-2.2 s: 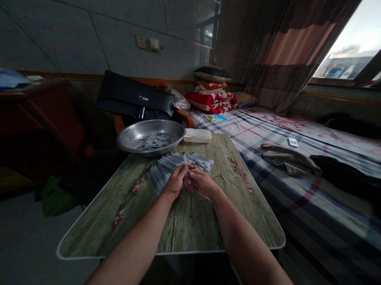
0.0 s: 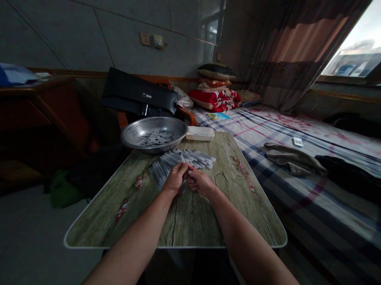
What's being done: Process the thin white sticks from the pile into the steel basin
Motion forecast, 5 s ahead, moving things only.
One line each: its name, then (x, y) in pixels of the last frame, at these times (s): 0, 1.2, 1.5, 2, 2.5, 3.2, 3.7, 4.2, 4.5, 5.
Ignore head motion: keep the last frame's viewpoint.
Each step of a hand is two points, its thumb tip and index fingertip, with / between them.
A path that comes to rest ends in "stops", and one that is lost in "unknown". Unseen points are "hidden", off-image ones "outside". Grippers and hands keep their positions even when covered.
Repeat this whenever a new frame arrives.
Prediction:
thin white pen-like stick: (186, 168) (184, 168) (184, 168) (180, 175) (182, 174) (187, 167) stops
right hand: (185, 170)/(188, 174) (185, 169)/(188, 172) (185, 169)/(185, 174) (195, 166)/(196, 168) (195, 161)/(199, 173) (196, 162)/(197, 167) (194, 163)/(196, 171) (193, 164)/(196, 171) (194, 164)/(195, 170) (192, 164)/(192, 173)

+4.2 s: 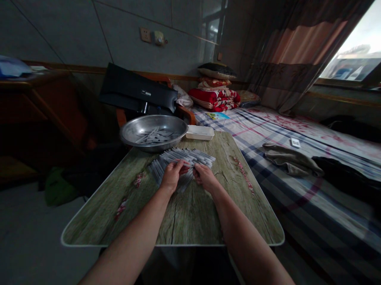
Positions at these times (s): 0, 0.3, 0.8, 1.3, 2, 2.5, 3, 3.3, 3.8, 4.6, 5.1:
thin white pen-like stick: (186, 167) (186, 167) (184, 167) (164, 159) (177, 168) (184, 176) (193, 179) (191, 181) (179, 164) hidden hidden
left hand: (184, 160)/(185, 163) (184, 160)/(184, 163) (185, 159)/(185, 164) (165, 155)/(169, 158) (179, 158)/(180, 162) (189, 167)/(191, 164) (196, 171)/(196, 168) (194, 170)/(197, 168) (176, 155)/(178, 153) (194, 165)/(191, 157) (198, 187)/(201, 184)
right hand: (193, 163)/(196, 170) (194, 163)/(195, 169) (192, 163)/(192, 172) (206, 162)/(209, 167) (191, 168)/(192, 169) (204, 164)/(205, 161) (203, 158)/(194, 164) (212, 157)/(203, 159) (208, 158)/(204, 163) (211, 158)/(204, 163) (214, 158)/(206, 162)

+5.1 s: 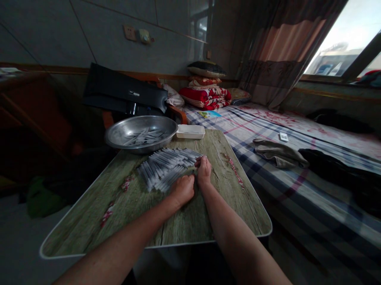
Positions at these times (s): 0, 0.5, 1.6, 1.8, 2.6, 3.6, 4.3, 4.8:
thin white pen-like stick: hidden (186, 169) (179, 165) (178, 165) (172, 166) (181, 162) stops
left hand: (189, 185)/(193, 182) (187, 175)/(189, 173) (182, 159)/(183, 164) (181, 159)/(183, 165) (172, 156)/(173, 163) (184, 165)/(185, 161) (177, 158)/(179, 161) (176, 158)/(178, 161)
right hand: (205, 156)/(197, 161) (203, 155)/(198, 159) (178, 166)/(183, 171) (177, 166)/(182, 171) (182, 167)/(181, 169) (191, 156)/(194, 168) (184, 163)/(188, 167) (184, 163)/(187, 163)

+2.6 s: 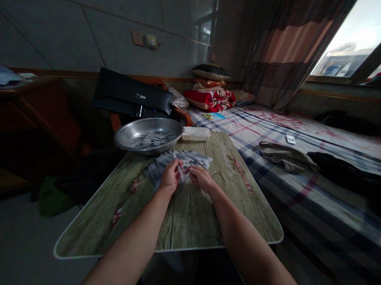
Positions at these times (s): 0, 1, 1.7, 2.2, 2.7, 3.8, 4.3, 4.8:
thin white pen-like stick: (179, 169) (188, 165) (186, 166) (187, 166) (186, 167) (168, 160) (178, 162) (181, 175)
left hand: (180, 158)/(180, 165) (191, 167)/(192, 163) (184, 160)/(185, 164) (184, 160)/(185, 163) (184, 160)/(185, 164) (170, 157)/(171, 158) (187, 162)/(185, 162) (186, 166)/(185, 163)
right hand: (189, 170)/(188, 172) (197, 158)/(201, 170) (191, 165)/(194, 170) (191, 166)/(194, 165) (192, 163)/(193, 169) (189, 171)/(193, 171) (193, 165)/(197, 166) (202, 166)/(203, 161)

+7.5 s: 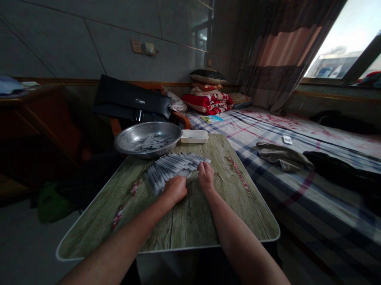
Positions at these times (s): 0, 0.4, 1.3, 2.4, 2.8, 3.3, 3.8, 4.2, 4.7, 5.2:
thin white pen-like stick: (186, 177) (192, 166) (184, 169) (182, 167) (181, 167) (180, 165) (180, 164) (180, 166) (178, 167) (176, 180)
left hand: (187, 188)/(183, 185) (193, 173)/(190, 172) (186, 163)/(188, 168) (183, 162)/(185, 170) (183, 163)/(183, 169) (181, 162)/(183, 170) (181, 161)/(184, 167) (181, 162)/(183, 169) (176, 159)/(179, 166) (186, 171)/(186, 169)
right hand: (201, 163)/(199, 170) (205, 161)/(199, 164) (185, 171)/(187, 176) (182, 172)/(186, 178) (181, 172)/(186, 176) (180, 172)/(186, 178) (180, 171)/(180, 171) (181, 173)/(182, 175) (181, 173)/(179, 176) (194, 161)/(193, 171)

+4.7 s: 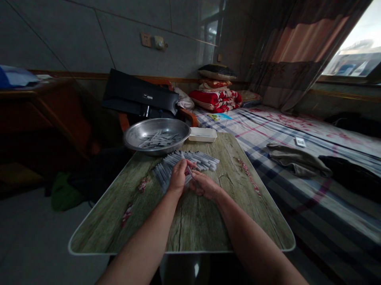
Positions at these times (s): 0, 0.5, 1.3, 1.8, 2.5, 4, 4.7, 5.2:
thin white pen-like stick: (187, 166) (185, 179) (190, 166) (192, 168) (191, 167) (184, 163) (188, 164) (182, 165)
left hand: (186, 158)/(188, 165) (196, 171)/(195, 169) (198, 166)/(198, 165) (193, 162)/(193, 165) (192, 161)/(192, 165) (186, 159)/(185, 160) (194, 163)/(193, 165) (189, 167)/(187, 163)
right hand: (191, 173)/(187, 175) (203, 161)/(202, 171) (203, 161)/(205, 172) (202, 163)/(203, 171) (200, 165)/(201, 168) (196, 170)/(197, 173) (195, 169)/(195, 170) (209, 160)/(207, 165)

